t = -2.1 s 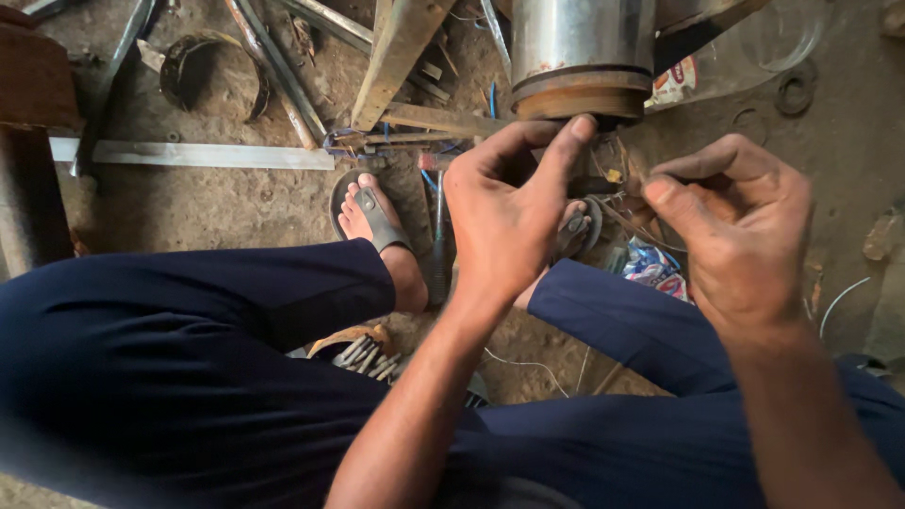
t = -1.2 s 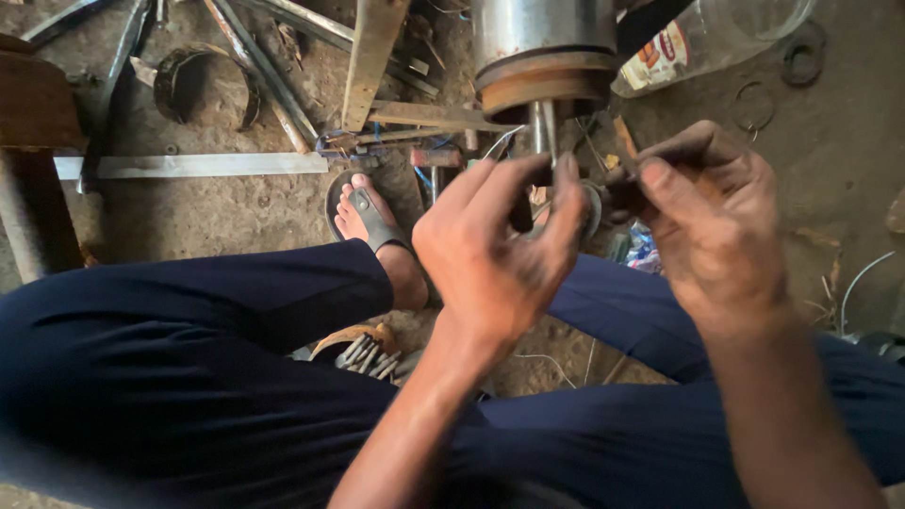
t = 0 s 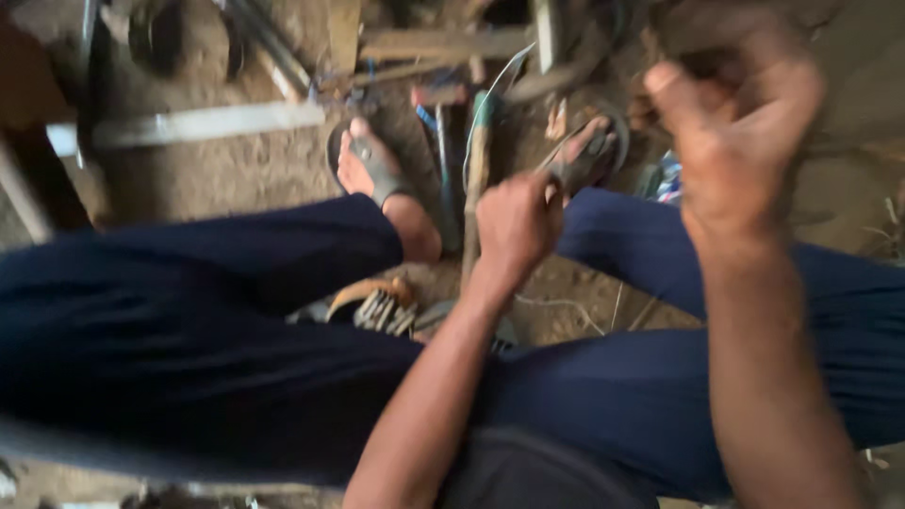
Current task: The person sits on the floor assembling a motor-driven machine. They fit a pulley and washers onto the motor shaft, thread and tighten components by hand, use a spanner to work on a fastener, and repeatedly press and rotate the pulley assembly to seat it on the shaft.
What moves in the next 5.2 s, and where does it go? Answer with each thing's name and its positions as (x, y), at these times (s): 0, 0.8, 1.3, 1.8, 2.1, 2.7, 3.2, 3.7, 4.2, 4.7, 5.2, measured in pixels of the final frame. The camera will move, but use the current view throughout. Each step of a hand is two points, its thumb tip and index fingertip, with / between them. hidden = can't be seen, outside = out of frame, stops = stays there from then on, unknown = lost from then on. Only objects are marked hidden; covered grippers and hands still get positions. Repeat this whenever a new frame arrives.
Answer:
rusty threaded pulley assembly: hidden hidden hidden (550, 2) (585, 31) (590, 21) outside outside outside (577, 39) (599, 20)
rusty stud bolt: (655, 49) (633, 35) (616, 25) (615, 13) (604, 76) (725, 45) (678, 57) hidden hidden hidden hidden
left hand: (565, 191)/(555, 189) (457, 22)/(495, 27) outside outside outside/(559, 29) (512, 10)/(569, 23) (495, 2)/outside (533, 37)/(541, 53) (520, 13)/(563, 18) (486, 21)/(557, 25) (504, 27)/(552, 25)
right hand: (664, 73)/(689, 44) (674, 65)/(688, 29) (661, 73)/(664, 60) (643, 59)/(656, 28) (644, 102)/(650, 79) (738, 100)/(773, 75) (698, 106)/(720, 80) (678, 93)/(703, 72) (684, 53)/(740, 25) (647, 86)/(665, 76) (694, 52)/outside

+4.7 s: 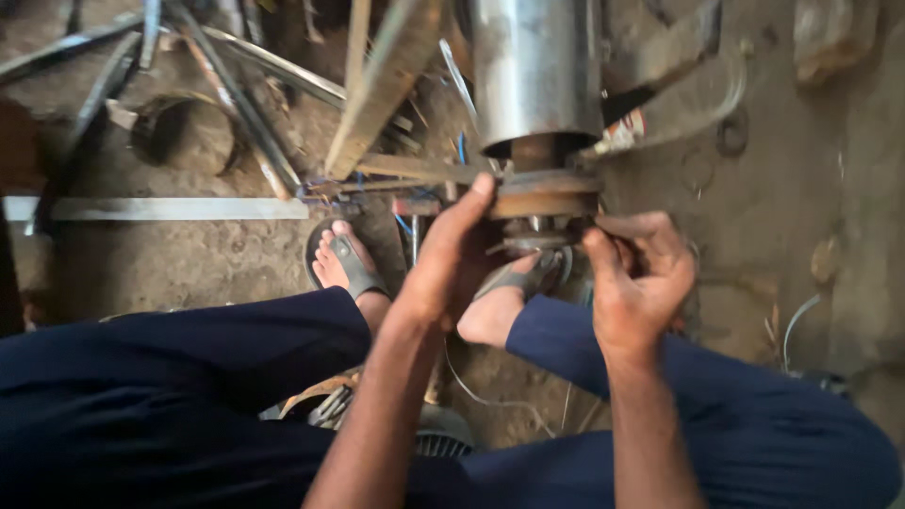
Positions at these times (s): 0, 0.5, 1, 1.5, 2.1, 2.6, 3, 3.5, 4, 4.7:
rusty threaded pulley assembly: (544, 195) (556, 181) (542, 179) (527, 177) (528, 181) (535, 178) (538, 181) (540, 162) stops
left hand: (481, 177)/(527, 181) (491, 180)/(524, 181) (481, 177)/(517, 183) (459, 212)/(494, 225) (499, 236)/(516, 226) (529, 241)/(532, 219) (515, 226)/(530, 227) (501, 201)/(528, 209) (490, 222)/(497, 194) (511, 218)/(515, 212)
right hand: (592, 231)/(605, 227) (621, 209)/(683, 177) (605, 194)/(659, 162) (553, 258)/(566, 245) (559, 283)/(563, 230) (549, 268)/(562, 219) (548, 257)/(554, 243) (560, 252)/(570, 247) (573, 246)/(571, 181) (578, 213)/(577, 196)

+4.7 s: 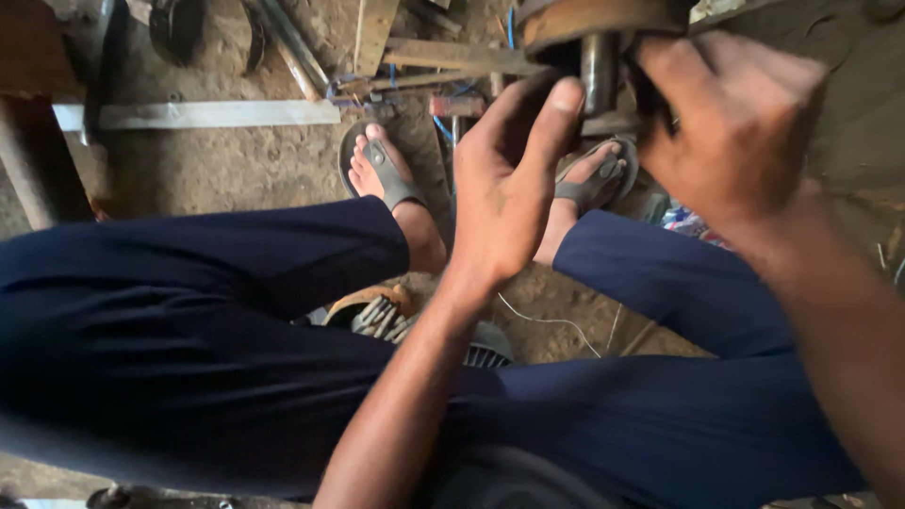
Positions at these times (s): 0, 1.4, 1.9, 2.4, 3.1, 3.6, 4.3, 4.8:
rusty threaded pulley assembly: (602, 20) hidden hidden (647, 5) (577, 95) (517, 143) (555, 151) (549, 144)
right hand: (656, 93)/(656, 68) (717, 80)/(792, 40) (748, 7)/outside (686, 32)/outside (619, 110)/(665, 56) (585, 130)/(621, 86) (557, 169)/(597, 129) (578, 140)/(603, 123)

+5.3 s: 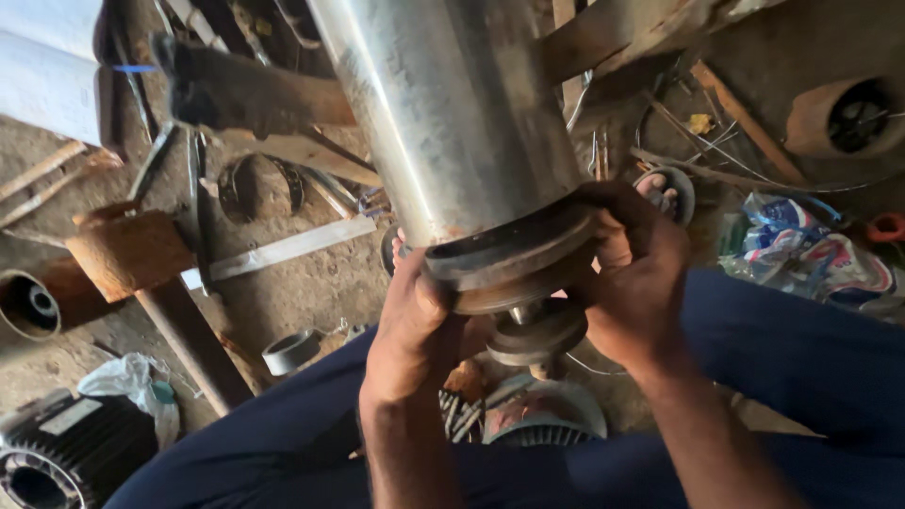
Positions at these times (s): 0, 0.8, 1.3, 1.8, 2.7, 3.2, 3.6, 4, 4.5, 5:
rusty threaded pulley assembly: (515, 264) (507, 253) (508, 247) (505, 259) (510, 236) (515, 221) (526, 205) (561, 187) (562, 197) (559, 201)
left hand: (421, 297)/(486, 233) (393, 241)/(460, 211) (415, 286)/(479, 218) (397, 271)/(463, 214) (421, 272)/(491, 213) (506, 262)/(499, 207) (465, 227)/(495, 186) (458, 210)/(531, 190) (471, 265)/(581, 219) (479, 255)/(601, 201)
right hand: (541, 253)/(567, 203) (552, 252)/(582, 199) (543, 237)/(566, 183) (542, 247)/(573, 193) (548, 226)/(577, 198) (566, 221)/(596, 202) (573, 211)/(600, 189) (612, 210)/(647, 212) (612, 417)/(629, 224) (585, 449)/(620, 196)

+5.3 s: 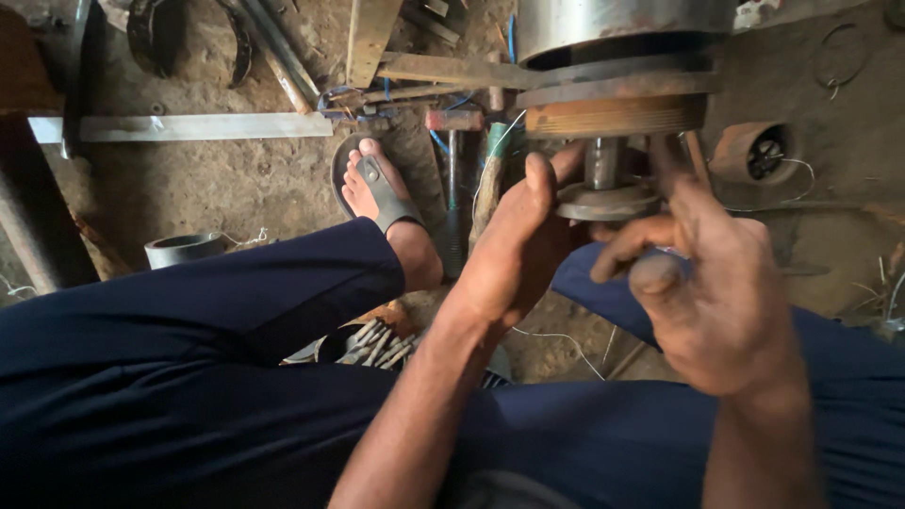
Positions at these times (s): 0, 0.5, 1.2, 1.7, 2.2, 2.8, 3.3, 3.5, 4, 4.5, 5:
rusty threaded pulley assembly: (617, 105) (614, 107) (577, 120) (565, 132) (568, 131) (578, 128) (575, 133) (570, 138) (562, 141) (549, 151) (551, 150)
left hand: (527, 164)/(614, 146) (534, 171)/(623, 160) (515, 185)/(594, 149) (492, 199)/(569, 166) (498, 197)/(574, 166) (511, 202)/(589, 167) (511, 208)/(583, 166) (506, 212)/(560, 169) (500, 223)/(556, 178) (477, 228)/(546, 193) (483, 217)/(539, 186)
right hand: (651, 272)/(640, 132) (640, 267)/(650, 117) (576, 257)/(626, 138) (555, 258)/(622, 142) (558, 253)/(625, 141) (563, 247)/(635, 132) (557, 248)/(626, 139) (553, 250)/(630, 134) (552, 250)/(619, 151) stops

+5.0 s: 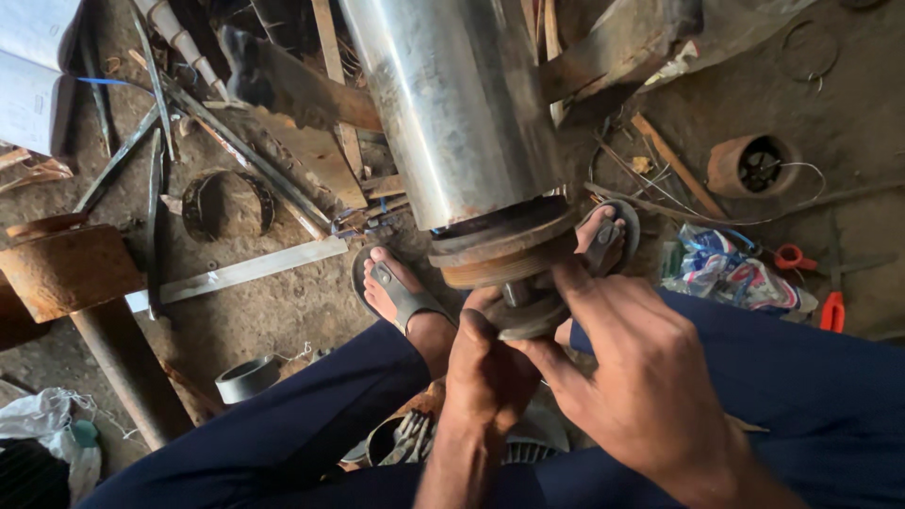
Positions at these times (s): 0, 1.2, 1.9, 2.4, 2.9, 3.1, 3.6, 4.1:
rusty threaded pulley assembly: (506, 247) (504, 261) (507, 263) (509, 265) (507, 262) (507, 262) (512, 258) (484, 261)
left hand: (461, 320)/(518, 269) (467, 336)/(534, 274) (469, 337)/(532, 292) (479, 331)/(515, 268) (476, 323)/(523, 264) (479, 324)/(523, 265) (481, 324)/(538, 270) (458, 327)/(501, 270)
right hand: (522, 346)/(557, 246) (528, 353)/(559, 254) (538, 356)/(559, 264) (538, 360)/(559, 263) (542, 350)/(554, 263) (541, 353)/(555, 258) (536, 360)/(558, 258) (518, 378)/(546, 258)

